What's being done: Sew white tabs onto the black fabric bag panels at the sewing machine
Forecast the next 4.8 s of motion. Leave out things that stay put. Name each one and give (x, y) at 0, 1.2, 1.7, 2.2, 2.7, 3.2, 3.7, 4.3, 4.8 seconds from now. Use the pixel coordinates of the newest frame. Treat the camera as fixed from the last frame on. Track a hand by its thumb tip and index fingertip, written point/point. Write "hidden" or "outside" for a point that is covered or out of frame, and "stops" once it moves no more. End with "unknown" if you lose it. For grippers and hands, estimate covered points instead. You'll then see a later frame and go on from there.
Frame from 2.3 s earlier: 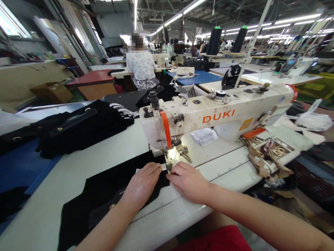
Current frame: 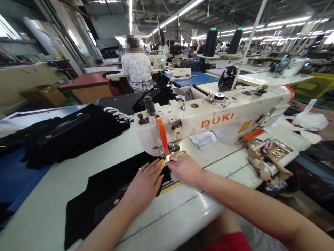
black fabric bag panel: (114, 192) (103, 204) (69, 235) (65, 177) (61, 131) stops
black fabric bag panel: hidden hidden hidden hidden hidden hidden hidden outside (92, 218)
white tab: (153, 165) (148, 174) (121, 199) hidden hidden hidden hidden hidden hidden
left hand: (162, 176)/(167, 164) (156, 184)/(160, 169) (63, 248)/(85, 221) unknown
right hand: (169, 166)/(170, 167) (171, 170)/(171, 173) (172, 183)/(169, 187) (171, 180)/(168, 186) (172, 186)/(167, 190) (172, 188)/(168, 189) (172, 188)/(167, 189) (172, 183)/(168, 188) (141, 200)/(151, 192)

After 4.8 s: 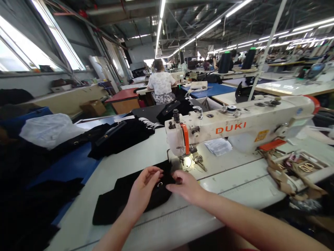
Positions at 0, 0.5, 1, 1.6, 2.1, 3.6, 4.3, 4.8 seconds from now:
black fabric bag panel: (133, 194) (136, 193) (139, 186) (140, 184) (140, 185) (138, 188) (138, 187) (139, 185)
white tab: hidden hidden hidden hidden (221, 146) (172, 176) (169, 172) (171, 172)
left hand: (160, 174)/(162, 172) (164, 188)/(166, 173) (173, 190)/(174, 173) (173, 190)/(174, 172) (172, 189)/(174, 172) (162, 177)/(167, 176) (177, 174)/(180, 175) (178, 175)/(182, 175)

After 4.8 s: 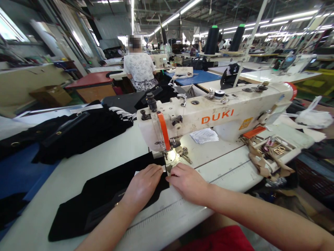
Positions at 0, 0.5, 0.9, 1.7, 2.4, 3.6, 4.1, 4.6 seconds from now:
black fabric bag panel: (108, 195) (110, 194) (116, 189) (118, 181) (116, 181) hidden (71, 144) (71, 144)
white tab: (151, 171) (152, 170) (155, 164) (155, 158) (155, 156) hidden (36, 123) (36, 123)
stack of black panels with white tabs: (81, 135) (81, 135) (81, 135) (81, 135) (81, 135) (81, 135) (81, 135) (76, 151)
left hand: (159, 174)/(164, 172) (157, 179)/(164, 172) (164, 174)/(167, 163) (163, 170)/(169, 160) (161, 169)/(164, 158) unknown
right hand: (171, 182)/(168, 182) (170, 173)/(168, 173) (171, 165)/(172, 167) (171, 165)/(172, 166) (171, 163)/(173, 167) (173, 171)/(170, 176) (173, 176)/(168, 179) (147, 197)/(138, 200)

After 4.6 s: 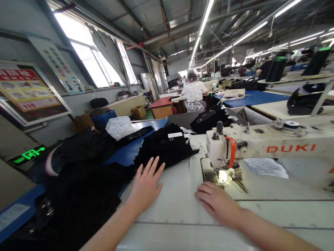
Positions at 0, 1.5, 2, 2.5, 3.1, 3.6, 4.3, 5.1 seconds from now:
black fabric bag panel: (164, 143) (168, 124) (168, 122) hidden hidden hidden hidden hidden
black fabric bag panel: hidden hidden hidden hidden (51, 229) (33, 228) (174, 192) (174, 195)
stack of black panels with white tabs: (164, 148) (169, 129) (169, 126) (173, 126) stops
left hand: (156, 178)/(160, 162) (170, 134)/(172, 124) (171, 133)/(172, 123) (178, 172)/(178, 158) (68, 205)/(65, 200) (19, 197)/(35, 194) (203, 175)/(200, 184) (190, 190)/(192, 180)

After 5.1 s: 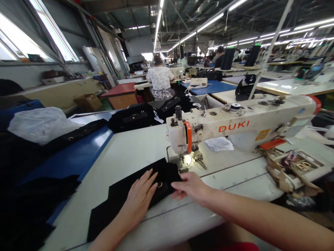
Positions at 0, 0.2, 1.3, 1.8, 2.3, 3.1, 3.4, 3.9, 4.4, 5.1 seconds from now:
black fabric bag panel: (133, 197) (135, 192) (137, 186) (137, 184) (140, 183) (138, 188) (138, 188) (138, 188) stops
white tab: hidden hidden hidden hidden (221, 144) (170, 181) (169, 178) (170, 169) stops
left hand: (153, 185)/(157, 174) (156, 182)/(159, 170) (175, 177)/(179, 165) (176, 176)/(176, 163) (175, 183)/(175, 168) (173, 180)/(171, 175) (171, 177)/(171, 170) (173, 172)/(177, 170) stops

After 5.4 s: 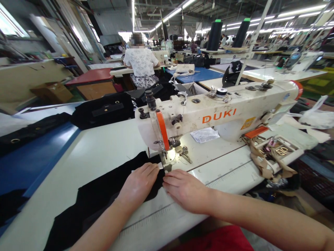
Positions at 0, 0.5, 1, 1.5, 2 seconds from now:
black fabric bag panel: (106, 197) (105, 199) (113, 195) (118, 184) (117, 183)
white tab: (148, 168) (148, 169) (154, 170) (155, 163) (154, 161)
left hand: (153, 174)/(160, 171) (157, 175)/(162, 170) (164, 184)/(167, 170) (166, 174)/(167, 162) (166, 173)/(167, 160)
right hand: (166, 193)/(163, 188) (166, 192)/(163, 189) (171, 170)/(171, 171) (171, 164)/(171, 164) (170, 164)/(171, 164)

